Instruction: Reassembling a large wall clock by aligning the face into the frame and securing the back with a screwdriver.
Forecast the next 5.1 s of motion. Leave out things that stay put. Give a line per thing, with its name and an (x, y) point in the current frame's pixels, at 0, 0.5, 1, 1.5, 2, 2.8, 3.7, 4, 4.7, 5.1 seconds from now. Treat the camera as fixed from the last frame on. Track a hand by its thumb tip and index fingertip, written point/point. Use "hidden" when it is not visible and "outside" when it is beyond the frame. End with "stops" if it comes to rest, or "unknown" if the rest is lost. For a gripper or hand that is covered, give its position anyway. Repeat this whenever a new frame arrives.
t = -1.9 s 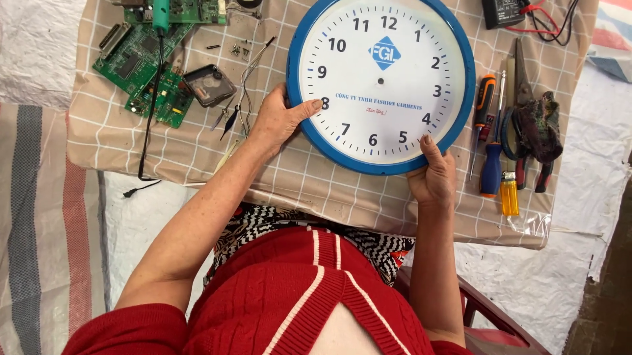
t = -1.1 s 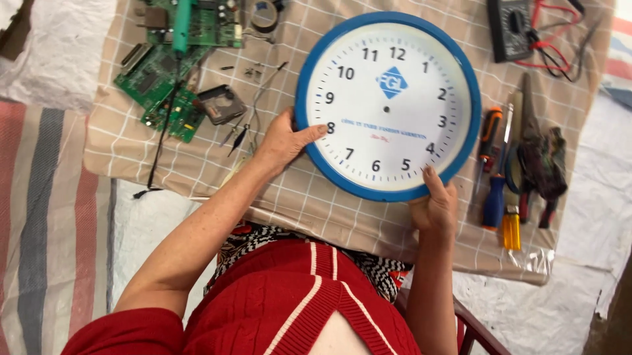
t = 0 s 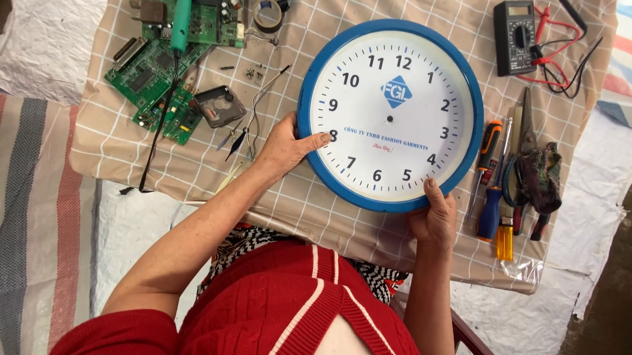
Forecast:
left hand: (332, 139)/(313, 125) (337, 141)/(316, 126) (343, 142)/(321, 129) (334, 142)/(315, 129) (334, 141)/(313, 130) (339, 139)/(318, 128) (337, 139)/(316, 129) (333, 140)/(314, 129) (324, 134)/(309, 124) (294, 102)/(290, 91)
right hand: (430, 179)/(430, 164) (430, 180)/(431, 164) (428, 178)/(431, 163) (428, 180)/(428, 168) (432, 179)/(429, 166) (430, 181)/(432, 165) (432, 182)/(431, 166) (435, 182)/(430, 167) (429, 171)/(429, 155) (440, 170)/(437, 168)

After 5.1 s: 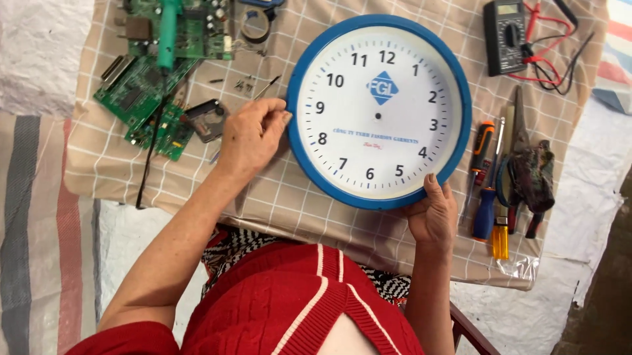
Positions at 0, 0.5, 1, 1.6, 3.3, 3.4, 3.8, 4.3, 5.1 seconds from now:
round blue-rimmed wall clock: (378, 113) (377, 112) (385, 114) (497, 74) (377, 118) stops
orange and black screwdriver: (478, 161) (478, 161) (478, 161) hidden (476, 161) (476, 159) (502, 170) (502, 158) outside
left hand: (284, 114)/(279, 102) (323, 140)/(309, 131) (352, 149)/(332, 136) (346, 138)/(345, 127) (318, 150)/(317, 126) (242, 205)/(238, 208) (336, 238)/(347, 231) (318, 165)/(313, 148) (365, 115)/(363, 106)
right hand: (432, 173)/(430, 171) (431, 179)/(453, 171) (378, 189)/(382, 165) (499, 167)/(540, 162) (466, 189)/(472, 176) (470, 190)/(474, 176) (466, 203)/(485, 185) (445, 176)/(474, 156) outside

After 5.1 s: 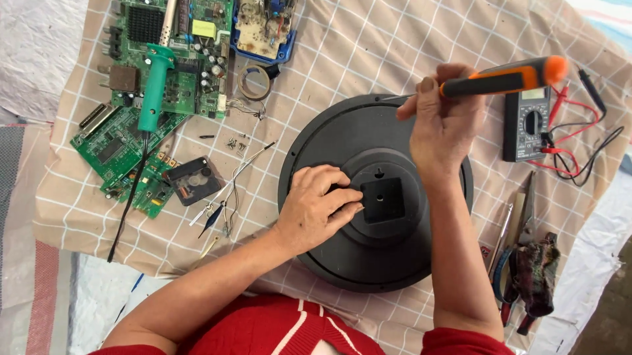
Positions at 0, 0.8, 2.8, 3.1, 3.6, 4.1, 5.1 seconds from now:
orange and black screwdriver: (469, 86) (445, 84) hidden outside outside outside outside
right hand: (431, 79)/(440, 77) (438, 69)/(458, 57) (495, 261)/(505, 268) outside outside outside outside

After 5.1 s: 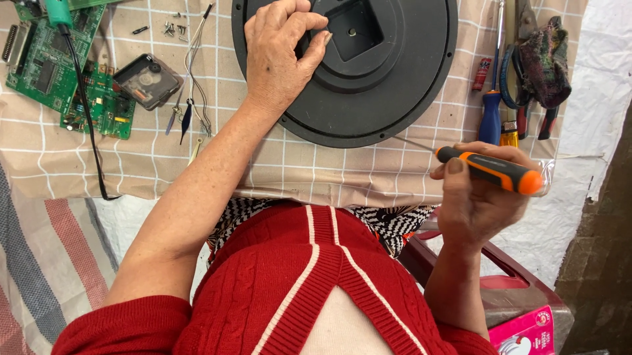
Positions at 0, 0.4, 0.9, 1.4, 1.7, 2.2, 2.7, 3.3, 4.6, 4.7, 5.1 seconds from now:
orange and black screwdriver: (464, 161) (461, 159) (515, 142) (529, 76) (537, 59) (533, 66) outside outside outside outside outside
right hand: (457, 160)/(487, 156) (455, 159)/(482, 152) (510, 139)/(537, 137) (529, 73)/(547, 75) (540, 55)/(563, 56) (537, 60)/(563, 61) outside outside outside outside outside

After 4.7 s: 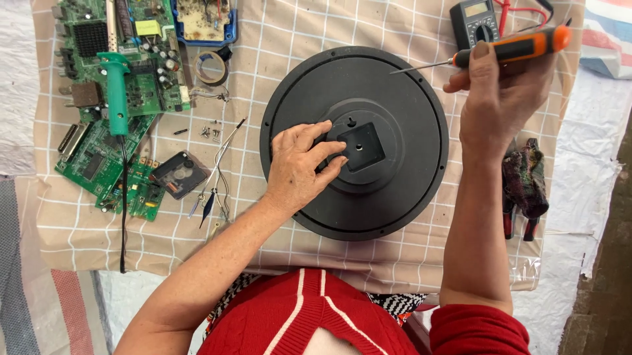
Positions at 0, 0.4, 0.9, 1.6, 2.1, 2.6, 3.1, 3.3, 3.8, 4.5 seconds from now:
orange and black screwdriver: (478, 57) (419, 26) (365, 16) (328, 95) (289, 117) (269, 122) (254, 125) (296, 165) (365, 258) (342, 257)
left hand: (343, 158)/(343, 146) (343, 159)/(340, 147) (343, 158)/(340, 146) (342, 165)/(340, 147) (344, 206)/(343, 181) (340, 210)/(339, 184) (307, 216)/(270, 178) (310, 224)/(270, 176) (314, 232)/(270, 176) (313, 232)/(270, 177)
right hand: (485, 42)/(513, 42) (420, 19)/(438, 17) (352, 19)/(367, 9) (323, 93)/(340, 82) (282, 119)/(292, 98) (259, 126)/(272, 109) (247, 132)/(258, 108) (283, 166)/(295, 161) (364, 260)/(384, 252) (339, 259)/(355, 251)

